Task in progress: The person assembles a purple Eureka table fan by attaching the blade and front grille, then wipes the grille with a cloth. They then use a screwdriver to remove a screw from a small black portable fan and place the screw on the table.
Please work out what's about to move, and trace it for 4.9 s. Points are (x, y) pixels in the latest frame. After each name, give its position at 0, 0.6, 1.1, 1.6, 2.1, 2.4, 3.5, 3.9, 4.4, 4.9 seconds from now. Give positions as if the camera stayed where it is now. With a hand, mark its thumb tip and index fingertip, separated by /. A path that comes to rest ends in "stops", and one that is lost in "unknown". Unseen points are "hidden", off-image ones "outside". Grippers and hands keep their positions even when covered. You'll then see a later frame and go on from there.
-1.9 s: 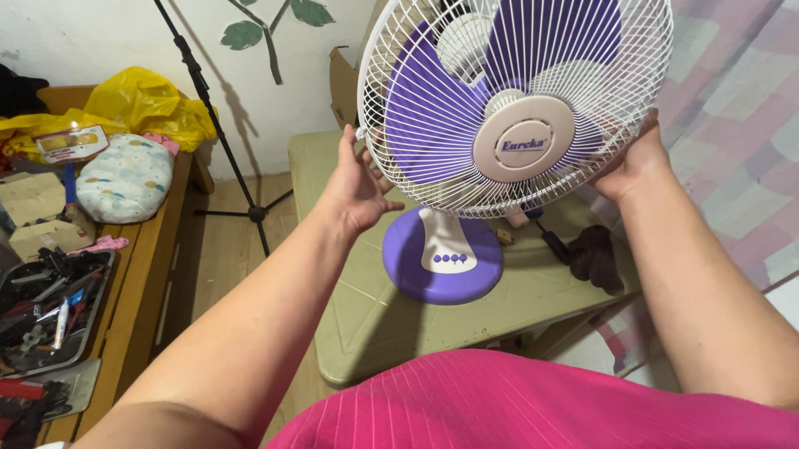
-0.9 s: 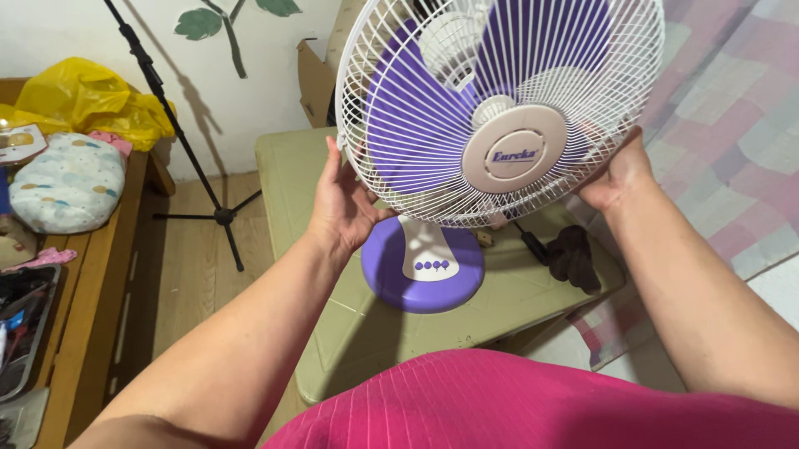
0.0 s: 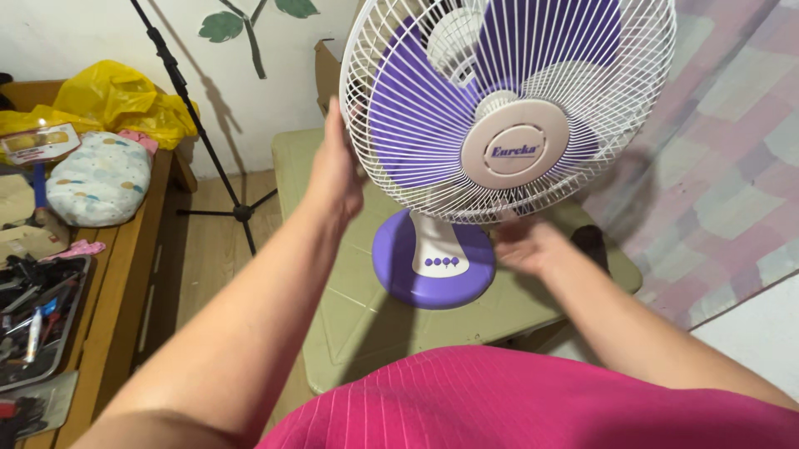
purple and white Eureka table fan: (489, 160) (490, 166) (489, 163) (489, 158) (490, 160) (490, 161) (489, 162) (486, 158) (480, 144) (472, 122)
left hand: (332, 102)/(369, 105) (332, 54)/(368, 66) (328, 74)/(370, 95) (332, 57)/(375, 76) (335, 55)/(379, 77) (338, 55)/(381, 79) (367, 50)/(378, 44) (385, 73)/(357, 31) (372, 44)/(359, 28) outside/(360, 4)
right hand: (517, 204)/(498, 207) (488, 206)/(459, 203) (647, 147)/(616, 156) (640, 106)/(621, 105) (665, 88)/(625, 115) (660, 88)/(627, 123) (659, 75)/(656, 68) (660, 63)/(645, 56) (654, 32)/(629, 36) outside/(594, 18)

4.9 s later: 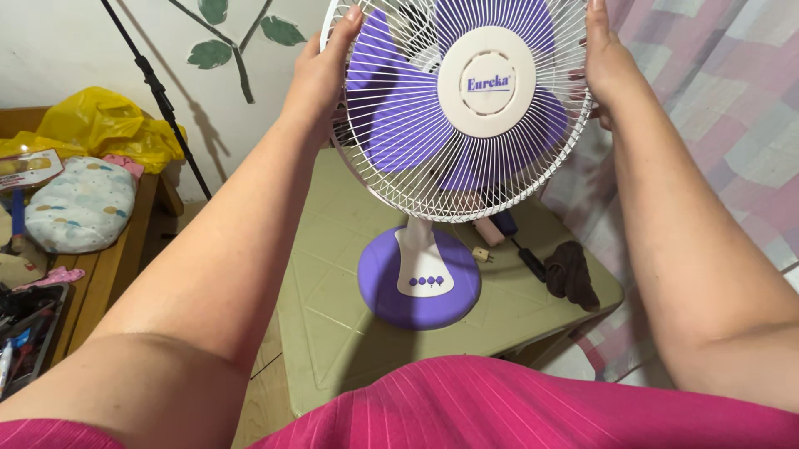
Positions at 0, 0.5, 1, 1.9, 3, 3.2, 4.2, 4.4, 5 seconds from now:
dark brown cloth: (572, 273) (572, 273) (572, 273) (563, 266) (531, 108) (488, 150) (473, 156) (502, 132) (456, 204)
left hand: (354, 17)/(351, 30) (354, 24)/(354, 35) (335, 102)/(358, 128) (357, 207)/(360, 211) (381, 164)/(371, 155) stops
right hand: outside/(575, 40) (605, 13)/(593, 31) (603, 82)/(599, 63) (560, 262)/(584, 257) (517, 136)/(544, 90) (480, 177)/(499, 127) (482, 139)/(499, 88) (512, 91)/(526, 35) (469, 195)/(459, 158)

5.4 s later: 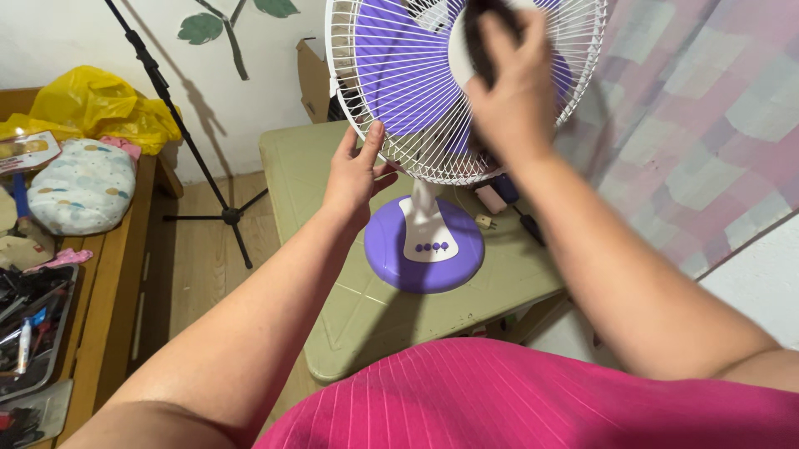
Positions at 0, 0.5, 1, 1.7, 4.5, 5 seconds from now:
dark brown cloth: (481, 50) (419, 203) (491, 151) (562, 57) outside (455, 100)
left hand: (377, 123)/(375, 119) (387, 128)/(385, 123) (403, 138)/(348, 108) (398, 138)/(358, 110) (398, 145)/(364, 115) (308, 136)/(353, 132)
right hand: (475, 81)/(487, 22) (436, 223)/(416, 204) (474, 175)/(499, 133) (537, 92)/(574, 61) outside (358, 138)/(356, 133)

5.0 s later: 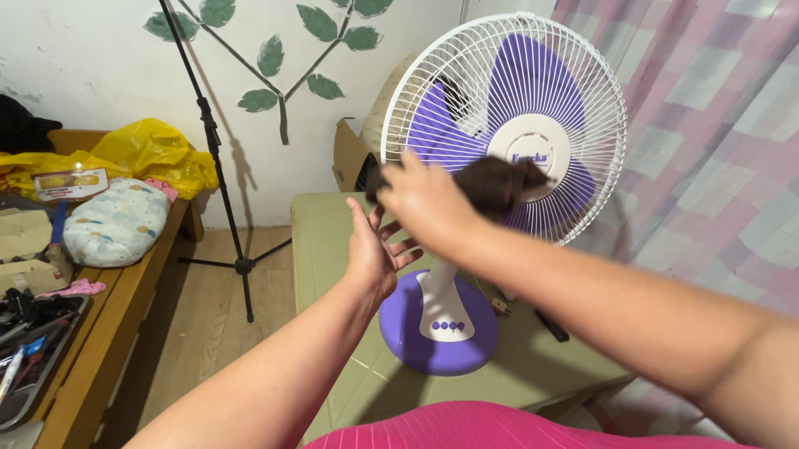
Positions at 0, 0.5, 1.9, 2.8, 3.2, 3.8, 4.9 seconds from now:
purple and white Eureka table fan: (487, 187) (487, 187) (487, 187) (487, 187) (487, 187) (487, 187) (453, 190)
dark brown cloth: (489, 187) (493, 342) (461, 356) (451, 314) (488, 324) (493, 346) (536, 283)
left hand: (351, 201)/(389, 200) (370, 232)/(375, 227) (343, 288)/(348, 284) (353, 293)/(358, 291) (347, 296)/(353, 293) (377, 288)/(380, 281) (444, 224)/(440, 208)
right hand: (398, 209)/(397, 204) (498, 320)/(484, 300) (473, 368)/(456, 353) (460, 318)/(439, 304) (483, 314)/(472, 302) (490, 328)/(471, 316) (546, 263)/(531, 243)

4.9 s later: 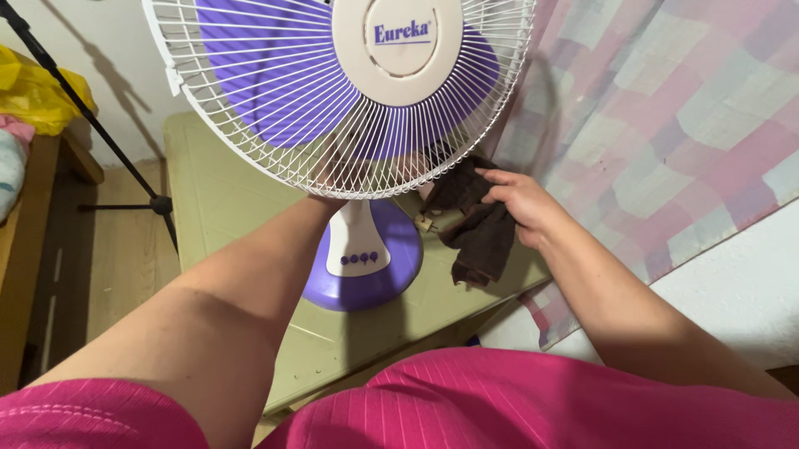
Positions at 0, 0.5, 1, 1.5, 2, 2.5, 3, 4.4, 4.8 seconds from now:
purple and white Eureka table fan: (362, 118) (339, 123) (262, 83) (277, 91) (276, 94) (272, 93) (221, 115) stops
dark brown cloth: (477, 222) (466, 178) (479, 162) (504, 157) (495, 158) (529, 148) (528, 186) (513, 266) (513, 266)
small black portable fan: hidden hidden (428, 82) (428, 82) (428, 82) (428, 82) (428, 82) (398, 95) (424, 91)
left hand: (371, 157)/(366, 138) (347, 159)/(341, 141) (286, 121)/(276, 104) (288, 126)/(278, 112) (296, 128)/(287, 115) (296, 139)/(287, 124) (312, 205)/(299, 187) (309, 268)/(299, 255) (304, 271)/(295, 256)
right hand: (487, 198)/(471, 174) (498, 179)/(486, 157) (510, 179)/(499, 156) (529, 178)/(517, 157) (523, 174)/(513, 153) (569, 160)/(563, 135) (539, 185)/(528, 167) (409, 94)/(428, 86) (446, 82)/(459, 69)

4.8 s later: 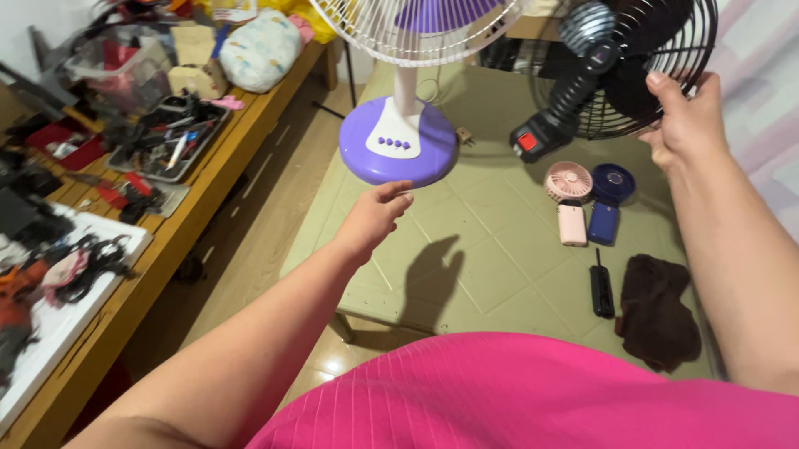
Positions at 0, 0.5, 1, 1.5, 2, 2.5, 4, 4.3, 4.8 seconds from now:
small black portable fan: (612, 65) (440, 175) (413, 198) (418, 196) (425, 195) (436, 186) (418, 229) (413, 231) (396, 257)
black-handled screwdriver: (601, 287) (601, 287) (601, 287) (601, 287) (601, 287) (594, 276) (476, 51) (451, 54) (471, 89)
left hand: (410, 198)/(410, 185) (394, 145)/(402, 147) (396, 186)/(405, 176) (423, 140)/(428, 113) (449, 123)/(456, 110) (428, 124)/(442, 119) (456, 184)/(454, 138) (458, 188)/(452, 140) (481, 226)/(485, 164)
right hand: (654, 76)/(681, 66) (520, 179)/(521, 163) (506, 201)/(514, 170) (578, 159)/(577, 152) (681, 214)/(676, 215) (580, 298)/(610, 287) outside/(501, 17) (469, 4)/(474, 24) (491, 46)/(498, 57)

